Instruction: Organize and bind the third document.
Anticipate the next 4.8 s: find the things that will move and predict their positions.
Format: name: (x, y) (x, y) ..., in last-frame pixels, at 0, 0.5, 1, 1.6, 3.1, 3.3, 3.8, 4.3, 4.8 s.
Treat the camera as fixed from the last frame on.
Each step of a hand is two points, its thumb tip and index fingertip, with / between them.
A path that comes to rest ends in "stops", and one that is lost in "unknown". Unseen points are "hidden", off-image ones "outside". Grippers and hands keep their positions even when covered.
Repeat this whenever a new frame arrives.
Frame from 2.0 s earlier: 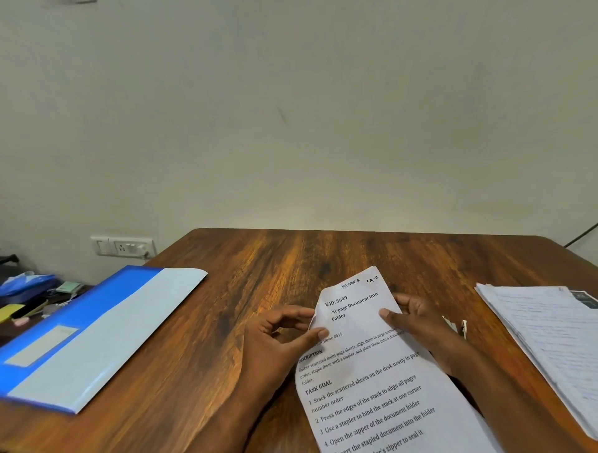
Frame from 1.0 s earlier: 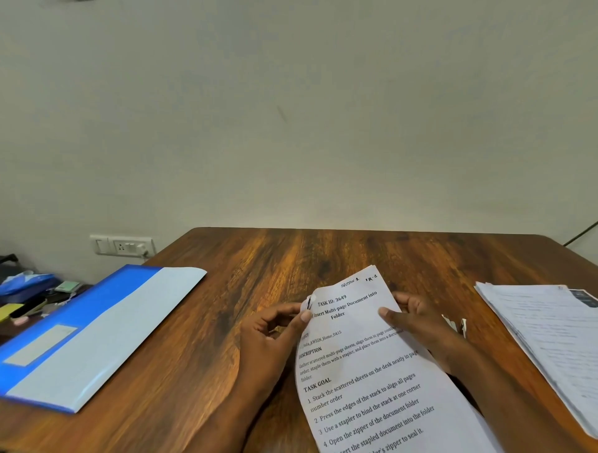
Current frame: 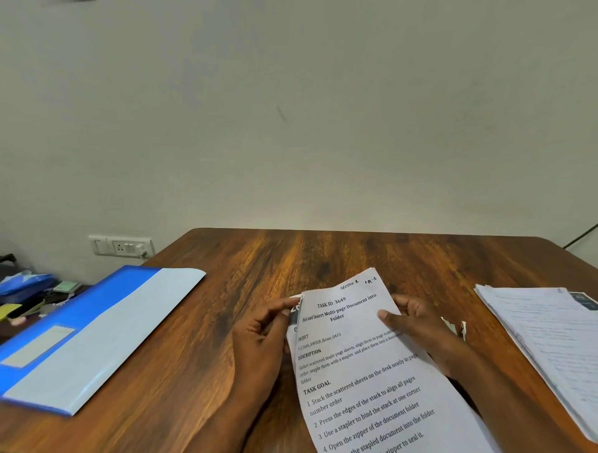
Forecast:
stack of white printed sheets: (374, 385) (373, 384) (372, 385) (372, 386) (372, 386) (372, 387) (376, 391) (379, 397) (382, 398)
left hand: (285, 313)/(294, 301) (287, 309)/(285, 295) (279, 305)/(282, 300) (284, 309)/(282, 302) (278, 300)/(291, 307) (275, 300)/(286, 304) (285, 308)/(286, 306) (295, 317)/(296, 313) (298, 318)/(299, 318)
right hand: (379, 314)/(371, 304) (379, 314)/(371, 303) (380, 315)/(371, 304) (378, 314)/(371, 304) (378, 315)/(370, 304) (378, 315)/(370, 304) (381, 302)/(378, 301) (390, 297)/(390, 279) (396, 288)/(397, 281)

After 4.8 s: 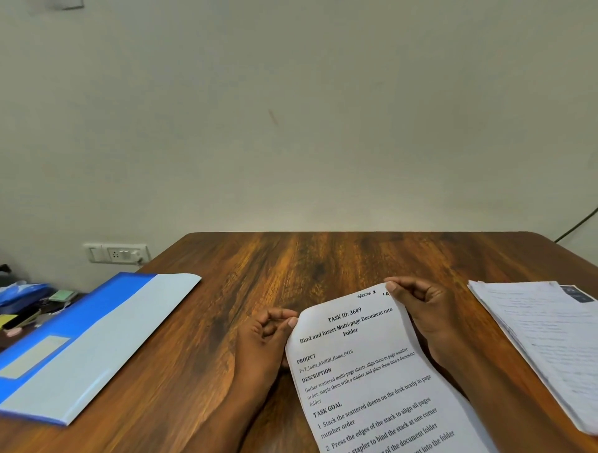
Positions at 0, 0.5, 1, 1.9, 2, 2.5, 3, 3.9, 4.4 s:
stack of white printed sheets: (377, 397) (378, 397) (377, 398) (343, 372) (337, 366) (348, 310) (357, 279) (350, 260) (365, 268)
left hand: (293, 320)/(293, 319) (291, 320)/(294, 320) (290, 319)/(291, 319) (242, 301)/(240, 296) (237, 300)/(230, 293) (311, 327)/(293, 296) (306, 327)/(286, 301) (305, 326)/(300, 330) (295, 343)/(308, 326)
right hand: (389, 287)/(389, 280) (388, 291)/(390, 280) (384, 295)/(384, 287) (359, 334)/(353, 322) (357, 340)/(350, 327) (375, 289)/(378, 282) (388, 281)/(405, 262) (364, 306)/(365, 288) (357, 316)/(358, 299)

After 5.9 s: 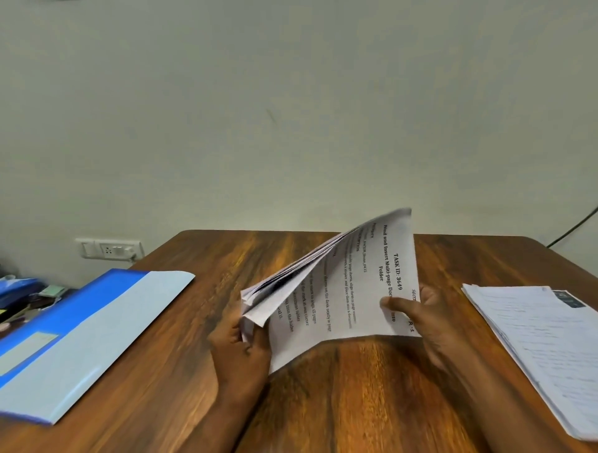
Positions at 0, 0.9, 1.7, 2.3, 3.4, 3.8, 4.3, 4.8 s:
stack of white printed sheets: (338, 285) (344, 276) (313, 283) (315, 302) (301, 307) (293, 312) (286, 314) (286, 314)
small metal and white stapler: (448, 338) (448, 338) hidden hidden hidden hidden hidden (426, 330)
left hand: (270, 306)/(266, 297) (286, 325)/(292, 312) (262, 313)/(255, 300) (279, 324)/(259, 288) (355, 338)/(359, 328) (366, 332)/(368, 327) (361, 331)/(369, 326) (360, 329)/(366, 325)
right hand: (380, 300)/(389, 285) (377, 315)/(384, 293) (379, 311)/(384, 308) (387, 318)/(384, 308) (382, 322)/(378, 317) (376, 325)/(368, 316) (400, 308)/(417, 311) (402, 320)/(426, 319)

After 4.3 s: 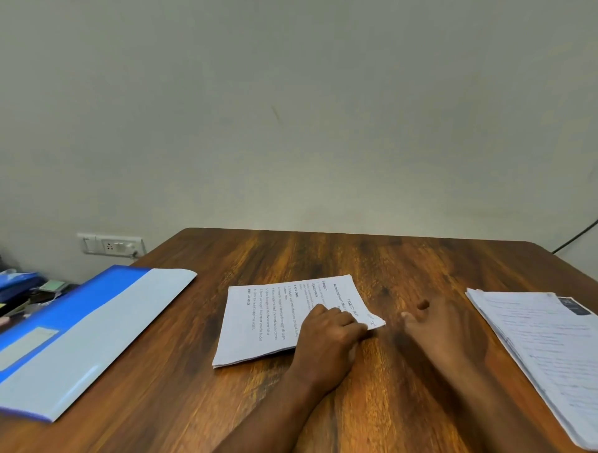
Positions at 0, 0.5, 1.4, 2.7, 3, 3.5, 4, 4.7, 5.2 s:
stack of white printed sheets: (288, 316) (288, 316) (284, 318) (280, 320) (280, 321) (281, 322) stops
small metal and white stapler: hidden (429, 335) (395, 316) (396, 341) stops
left hand: (363, 334)/(371, 329) (362, 332)/(368, 328) (357, 330)/(362, 322) (361, 331)/(356, 334) (362, 333)/(356, 335) (366, 338)/(361, 335) (366, 335)/(361, 333) (372, 340)/(372, 330) (369, 342)/(371, 330)
right hand: (403, 312)/(419, 315) (404, 324)/(428, 323) (388, 304)/(382, 300) (371, 312)/(374, 331) (369, 309)/(371, 330) stops

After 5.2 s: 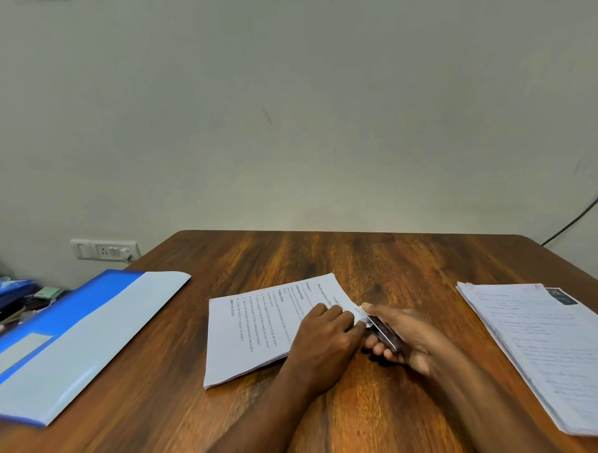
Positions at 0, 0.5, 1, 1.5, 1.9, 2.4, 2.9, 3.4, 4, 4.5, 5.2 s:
left hand: (363, 337)/(364, 326) (362, 333)/(362, 324) (361, 333)/(362, 325) (364, 333)/(364, 326) (363, 334)/(357, 338) (363, 333)/(358, 338) (363, 333)/(357, 338) (362, 336)/(358, 341) (360, 335)/(354, 344) (355, 331)/(351, 340) (358, 339)/(360, 329)
right hand: (361, 304)/(361, 325) (365, 305)/(361, 328) (366, 305)/(362, 326) (361, 304)/(359, 325) (363, 308)/(359, 326) (373, 307)/(360, 329) (367, 309)/(360, 330) (365, 312)/(359, 332) (363, 312)/(360, 329) (363, 309)/(369, 335) (368, 316)/(395, 333)

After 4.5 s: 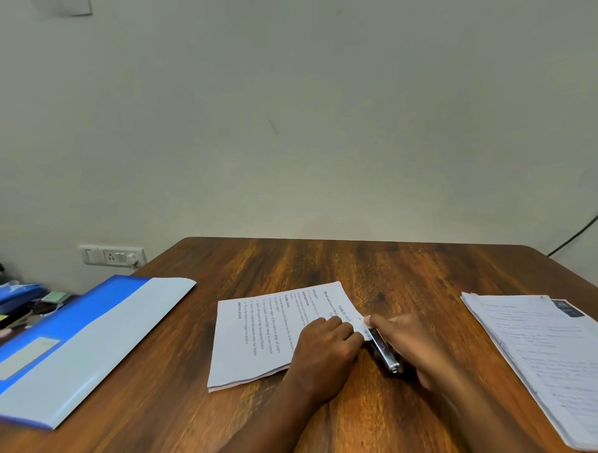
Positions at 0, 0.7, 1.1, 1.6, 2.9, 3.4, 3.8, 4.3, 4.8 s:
stack of white printed sheets: (282, 329) (276, 329) (276, 330) (279, 331) (284, 332) (286, 331) (316, 324) (329, 323) (338, 354)
small metal and white stapler: (385, 350) (394, 341) (392, 343) hidden hidden hidden (398, 356) (398, 356) hidden
left hand: (358, 339)/(354, 349) (360, 348)/(363, 338) (359, 346)/(361, 331) (358, 347)/(356, 342) (358, 342)/(355, 346) (359, 341)/(358, 343) (355, 330)/(349, 317) (303, 314)/(280, 296) (310, 314)/(307, 309)
right hand: (366, 318)/(372, 344) (371, 325)/(398, 342) (367, 330)/(397, 339) (351, 316)/(366, 329) (364, 327)/(361, 320) (370, 326)/(363, 317) (391, 309)/(393, 291) (405, 299)/(402, 288) (403, 301)/(406, 276)

